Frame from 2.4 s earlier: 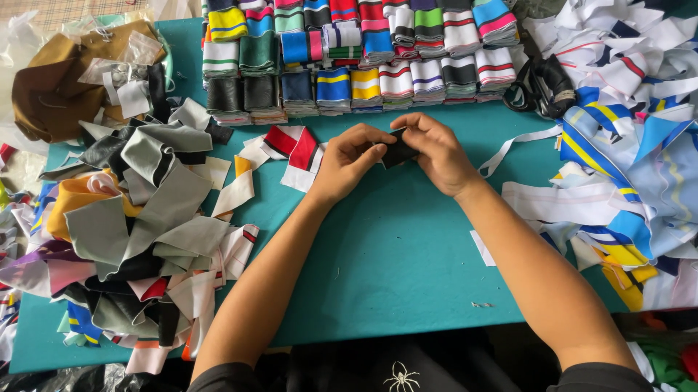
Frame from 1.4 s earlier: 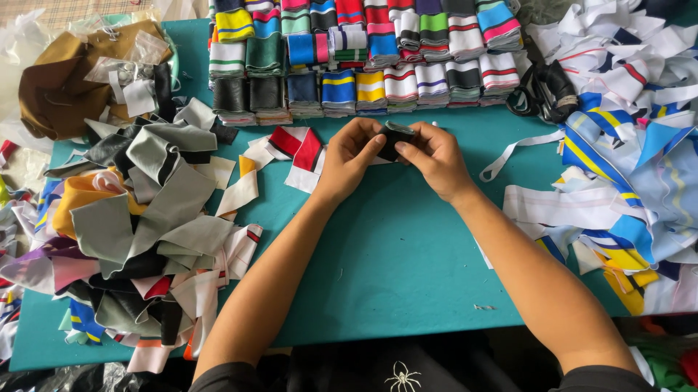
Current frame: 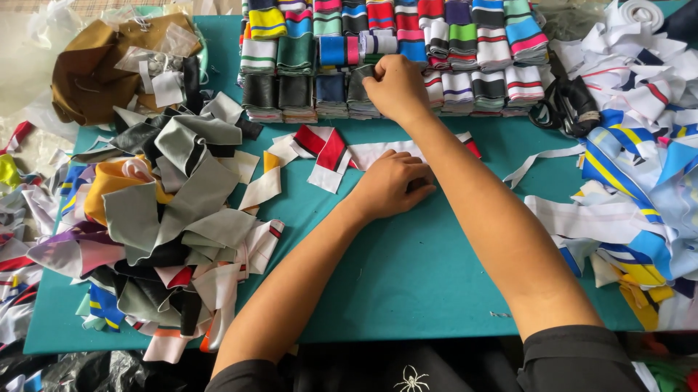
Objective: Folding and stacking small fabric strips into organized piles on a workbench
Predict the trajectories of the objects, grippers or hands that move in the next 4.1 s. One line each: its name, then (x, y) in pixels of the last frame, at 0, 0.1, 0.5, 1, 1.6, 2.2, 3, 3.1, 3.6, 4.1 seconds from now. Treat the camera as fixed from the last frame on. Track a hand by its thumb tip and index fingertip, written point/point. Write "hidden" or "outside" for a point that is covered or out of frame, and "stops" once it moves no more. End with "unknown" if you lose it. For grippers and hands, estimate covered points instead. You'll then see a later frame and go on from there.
red and white fabric strip: (360, 155) (360, 155) (360, 155) (377, 149) (453, 144) (472, 117) (440, 161) (442, 159) (456, 163) (484, 171)
left hand: (431, 188)/(431, 183) (432, 189)/(428, 184) (434, 188)/(426, 187) (433, 184)/(429, 182) (407, 167)/(416, 147) (327, 148)/(311, 143) (388, 171)/(395, 150) (375, 164)/(375, 137) (419, 166)/(423, 112) (403, 202)/(401, 200)
right hand: (367, 79)/(376, 91) (369, 80)/(375, 89) (381, 99)/(389, 98) (457, 141)/(465, 139) (567, 100)/(558, 97) (606, 91)/(594, 90) (525, 96)/(508, 106) (527, 93)/(510, 99) (490, 122)/(475, 139) (548, 90)/(544, 91)

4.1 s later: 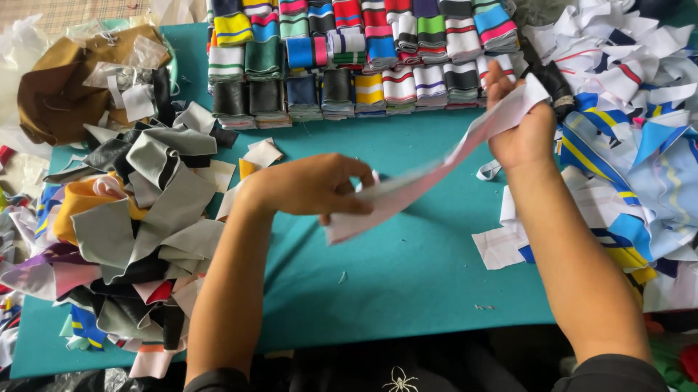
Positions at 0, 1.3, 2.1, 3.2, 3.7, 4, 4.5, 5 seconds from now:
red and white fabric strip: (428, 176) (383, 221) stops
left hand: (369, 207)/(370, 203) (395, 162)/(397, 154) (374, 146)/(391, 145) (389, 140)/(390, 156) (393, 142)/(394, 152) (391, 141)/(392, 156) (389, 144)/(390, 151) (392, 147)/(392, 152)
right hand: (518, 80)/(514, 81) (416, 140)/(419, 133) (404, 143)/(400, 150) (404, 143)/(397, 155) (405, 140)/(397, 157) (402, 141)/(393, 150) (401, 140)/(392, 153) (400, 144)/(394, 157)

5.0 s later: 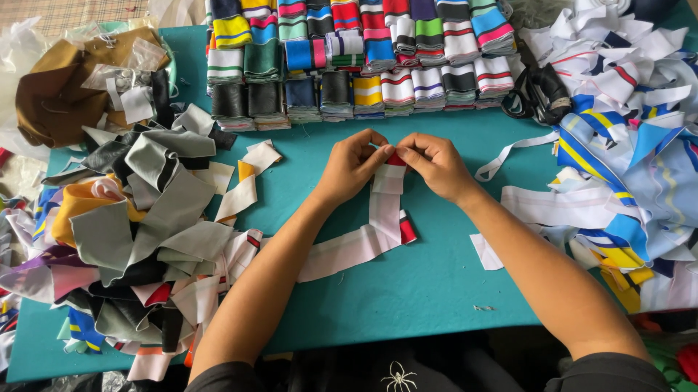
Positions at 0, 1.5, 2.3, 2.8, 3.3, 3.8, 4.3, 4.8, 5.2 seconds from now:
red and white fabric strip: (383, 225) (384, 218) (399, 209) (369, 150) (338, 135) (406, 210) (410, 209) (406, 217) (407, 215)
left hand: (389, 147)/(389, 153) (396, 152)/(394, 149) (397, 148)/(393, 141) (290, 77)/(287, 70) (231, 62)/(224, 56) (375, 137)/(378, 128) (399, 170)/(403, 169) (396, 146)/(396, 142) (391, 144)/(399, 142)
right hand: (397, 145)/(391, 157) (398, 148)/(394, 146) (397, 153)/(390, 129) (391, 192)/(376, 191) (432, 218)/(415, 234) (404, 157)/(399, 126) (409, 152)/(405, 154) (402, 146)/(397, 154) (410, 133)/(404, 132)

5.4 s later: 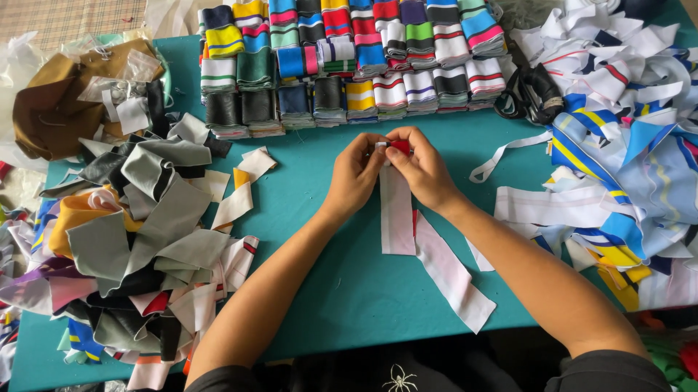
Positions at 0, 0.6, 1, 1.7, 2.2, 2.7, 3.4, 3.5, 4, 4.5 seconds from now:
left hand: (381, 147)/(390, 144) (385, 150)/(387, 145) (385, 151)/(382, 155) (383, 152)/(389, 139) (380, 153)/(381, 149) (387, 159)/(385, 154) (380, 156)/(378, 158) (375, 154)/(379, 157) (377, 153)/(377, 137) (382, 157)/(381, 151)

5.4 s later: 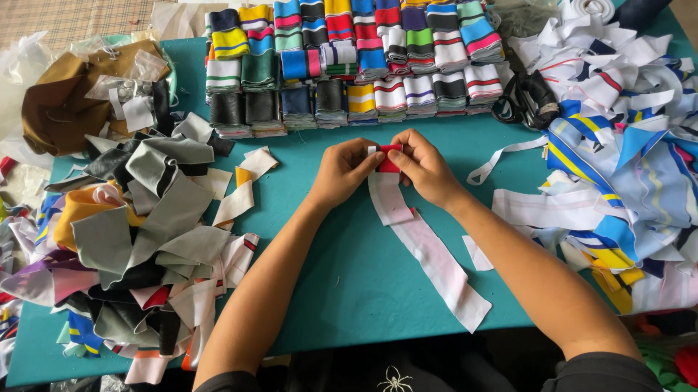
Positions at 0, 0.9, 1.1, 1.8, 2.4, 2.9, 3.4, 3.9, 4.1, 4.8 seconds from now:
red and white fabric strip: (401, 218) (407, 220) (408, 220) (408, 221) (408, 221) (409, 219) stops

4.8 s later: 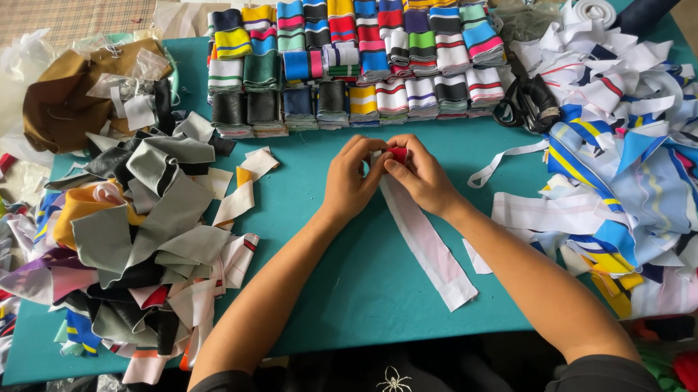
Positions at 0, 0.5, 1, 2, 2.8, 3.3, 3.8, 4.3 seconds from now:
red and white fabric strip: (414, 220) (363, 194) (361, 197) (370, 199) (380, 195) (385, 184) (386, 183) (381, 187)
left hand: (388, 152)/(386, 149) (332, 124)/(337, 123) (378, 145)/(377, 141) (380, 150)/(385, 154) (389, 156)/(385, 133) (389, 152)/(395, 150) (391, 156)/(397, 150) (367, 149)/(383, 153)
right hand: (389, 162)/(387, 152) (363, 260)/(354, 280) (401, 158)/(398, 142) (408, 156)/(395, 151) (401, 155)/(396, 153) (400, 154)/(395, 148) (400, 156)/(399, 150) (411, 162)/(396, 155)

